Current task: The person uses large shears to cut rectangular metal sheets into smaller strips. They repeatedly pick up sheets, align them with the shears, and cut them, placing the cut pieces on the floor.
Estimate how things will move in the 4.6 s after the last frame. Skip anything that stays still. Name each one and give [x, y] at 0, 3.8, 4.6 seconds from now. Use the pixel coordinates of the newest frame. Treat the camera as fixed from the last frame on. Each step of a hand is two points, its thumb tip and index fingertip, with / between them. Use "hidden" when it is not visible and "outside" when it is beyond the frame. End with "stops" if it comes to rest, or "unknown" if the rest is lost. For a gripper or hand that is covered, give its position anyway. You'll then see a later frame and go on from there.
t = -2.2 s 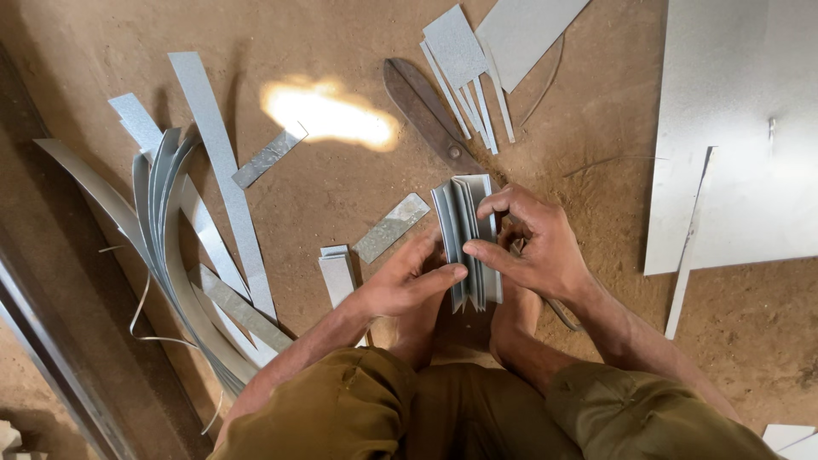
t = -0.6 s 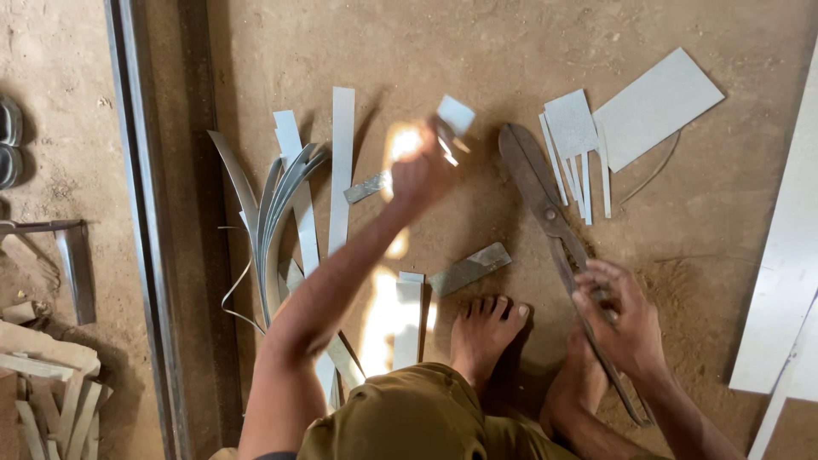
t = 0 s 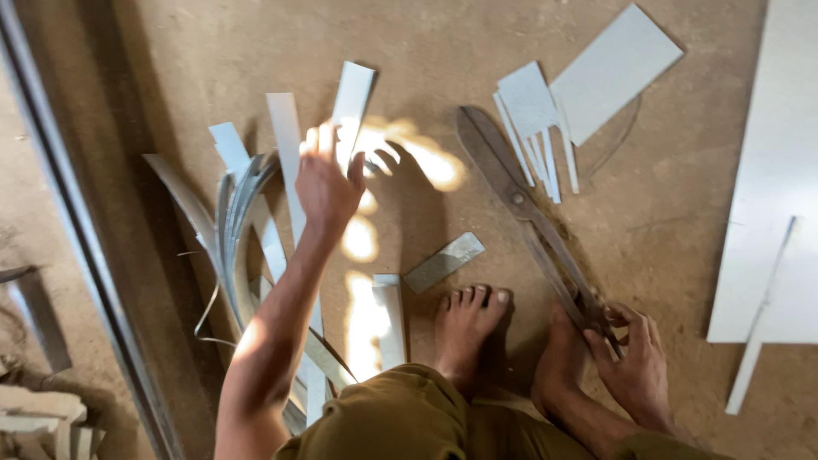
stack of short metal strips: [351, 109] hidden [352, 129]
dull mottled metal template strip: [444, 262] hidden [391, 252]
right hand: [588, 333]/[611, 304] outside unknown

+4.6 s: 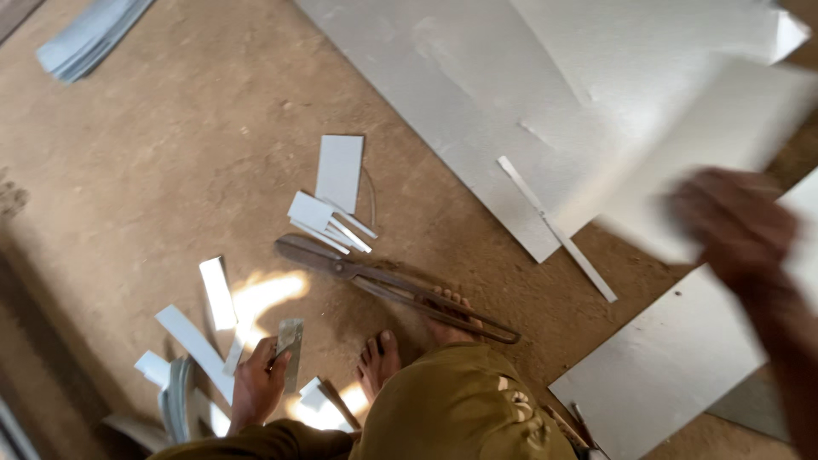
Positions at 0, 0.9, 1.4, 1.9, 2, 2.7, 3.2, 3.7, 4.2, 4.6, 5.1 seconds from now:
large iron shears: [351, 271] [351, 271] [351, 271] [351, 271] [351, 271] [351, 271] [351, 271] [351, 271] [351, 271] [351, 271] [353, 237]
dull mottled metal template strip: [289, 354] [263, 347] [248, 344] [260, 349] [261, 342] [276, 239] [312, 284] [318, 276] [319, 277] [261, 253] [216, 217]
small rectangular metal sheet: [339, 172] [339, 172] [339, 172] [339, 172] [339, 172] [336, 183] [369, 274] [360, 260] [362, 262] [315, 236] [257, 195]
long wide shiny metal sheet: [684, 351] [736, 293] outside [541, 106] [502, 94] stops
left hand: [285, 354]/[280, 343] [270, 339]/[264, 328] [258, 344]/[251, 332] [253, 347]/[252, 339] [254, 340]/[255, 331] [273, 245]/[267, 232] [308, 291]/[304, 278] [312, 280]/[291, 268] [318, 283]/[288, 267] [271, 266]/[240, 251] [207, 235]/[195, 222]

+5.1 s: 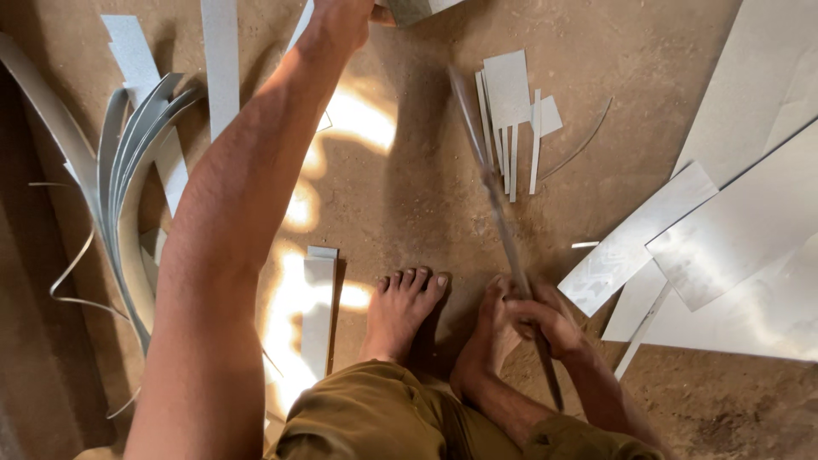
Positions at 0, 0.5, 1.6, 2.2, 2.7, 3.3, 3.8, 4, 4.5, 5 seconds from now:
large iron shears: [491, 185] [496, 205] [484, 192] [481, 197] [482, 190] [482, 190] [481, 188] [474, 197] [465, 195] [465, 195]
dull mottled metal template strip: [406, 10] [439, 73] [443, 76] [451, 128] [424, 120] [412, 105] [411, 107] [354, 65] [314, 44] [471, 203]
small rectangular metal sheet: [441, 5] [474, 65] [472, 75] [473, 120] [435, 121] [420, 110] [420, 112] [364, 69] [327, 48] [319, 78]
narrow metal offcut piece: hidden hidden hidden hidden [546, 132] [546, 132] [546, 132] [546, 132] [565, 166] [618, 239]
left hand: [374, 24]/outside [427, 65]/[402, 22] [438, 84]/[408, 29] [447, 143]/[421, 95] [414, 133]/[411, 73] [399, 100]/[438, 70] [396, 99]/[432, 70] [339, 75]/[355, 21] [317, 84]/[293, 29] [484, 227]/[455, 173]
right hand: [503, 302]/[511, 290] [501, 293]/[506, 282] [499, 286]/[504, 294] [493, 287]/[504, 291] [500, 284]/[505, 287] [501, 287]/[503, 283] [494, 280]/[504, 293] [477, 290]/[504, 290] [488, 185]/[519, 154] [503, 218]/[501, 210]

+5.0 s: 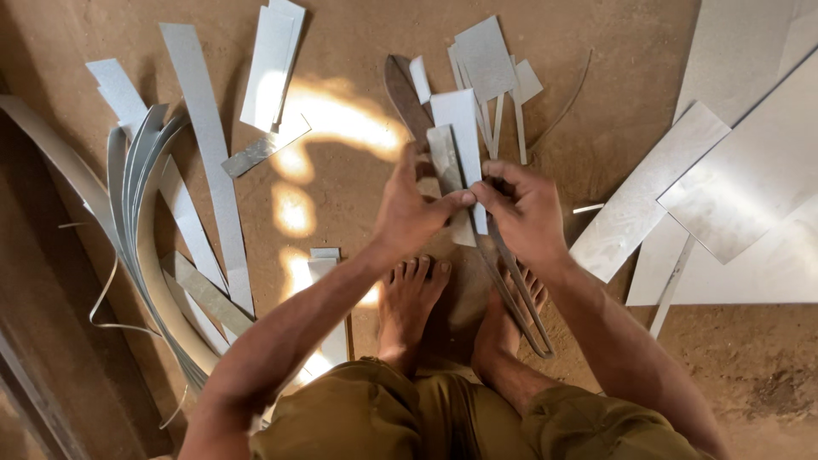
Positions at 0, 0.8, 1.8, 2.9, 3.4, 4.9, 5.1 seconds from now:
large iron shears: [483, 243] [483, 243] [477, 161] [467, 161] [467, 158] [436, 167] [436, 167]
dull mottled metal template strip: [447, 172] [455, 186] [376, 81] [398, 44] [391, 39] [262, 53] [261, 51]
narrow metal offcut piece: [461, 147] [418, 193] [341, 69] [365, 28] [371, 14] [285, 51] [288, 46]
left hand: [463, 195]/[429, 145] [438, 191]/[428, 144] [360, 69]/[389, 39] [384, 50]/outside [384, 49]/[347, 1] [251, 69]/[235, 40] [255, 69]/[237, 42]
right hand: [484, 184]/[482, 175] [464, 255]/[486, 196] [517, 274]/[522, 264] [505, 272]/[509, 274] [514, 287]/[524, 271] [534, 269]/[555, 265] [586, 244]/[653, 225]

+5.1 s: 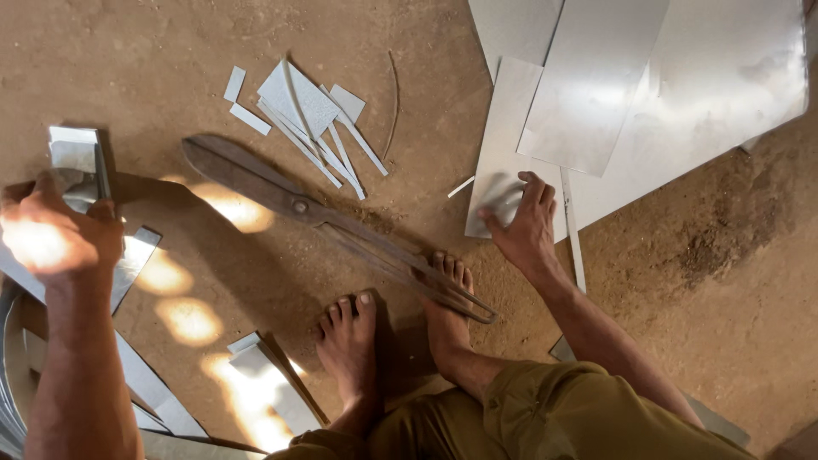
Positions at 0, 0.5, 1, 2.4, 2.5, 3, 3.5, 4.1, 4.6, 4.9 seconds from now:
large iron shears: [308, 210] [308, 210] [308, 210] [354, 185] [359, 187] [351, 192] [343, 193] stops
dull mottled metal template strip: [74, 176] [376, 260] [376, 249] [81, 145] [88, 154] [209, 160] [209, 160] [215, 207] [196, 125] [202, 121]
medium rectangular metal sheet: [504, 147] [392, 175] [357, 182] [152, 118] [162, 125] [263, 129] [259, 131] [252, 211] [213, 103] [223, 101]
left hand: [77, 197]/[40, 180] [386, 261]/[337, 218] [367, 251]/[339, 215] [76, 180]/[80, 133] [87, 175]/[92, 129] [192, 165]/[199, 118] [187, 164]/[205, 124] [203, 198]/[208, 151] [187, 133]/[152, 115] [200, 133]/[145, 107]
right hand: [480, 213]/[523, 172] [430, 255]/[429, 244] [395, 312]/[392, 236] [443, 289]/[453, 271] [444, 289]/[454, 266] [439, 288]/[447, 280] [428, 281]/[440, 275] [427, 269]/[439, 261] [433, 282]/[454, 253] [433, 284]/[454, 256]

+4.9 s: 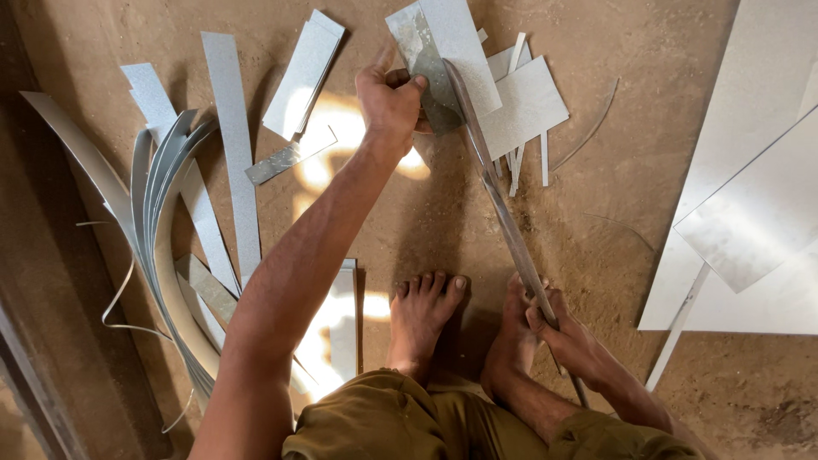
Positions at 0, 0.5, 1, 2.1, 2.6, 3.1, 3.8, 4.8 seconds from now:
large iron shears: [492, 183] [486, 190] [482, 191] [478, 193] [478, 193] [478, 193] [475, 182] [491, 174]
dull mottled metal template strip: [426, 69] [420, 74] [440, 128] [305, 69] [455, 239] [462, 222] [353, 4] [419, 63]
medium rectangular metal sheet: [452, 60] [447, 66] [461, 118] [318, 70] [299, 103] hidden hidden hidden
narrow bright metal piece: hidden hidden [478, 110] [489, 120] [460, 229] [469, 214] outside [428, 52]
left hand: [419, 78]/[389, 34] [419, 82]/[387, 42] [432, 136]/[407, 98] [316, 103]/[292, 62] [460, 240]/[436, 199] [449, 226]/[450, 196] [345, 14]/outside [412, 74]/[371, 20]
right hand: [531, 311]/[553, 294] [520, 300]/[531, 298] [521, 303]/[530, 297] [510, 151]/[516, 134] [471, 284]/[476, 239] [478, 253]/[482, 210] [533, 321]/[564, 304] [556, 348]/[551, 333]

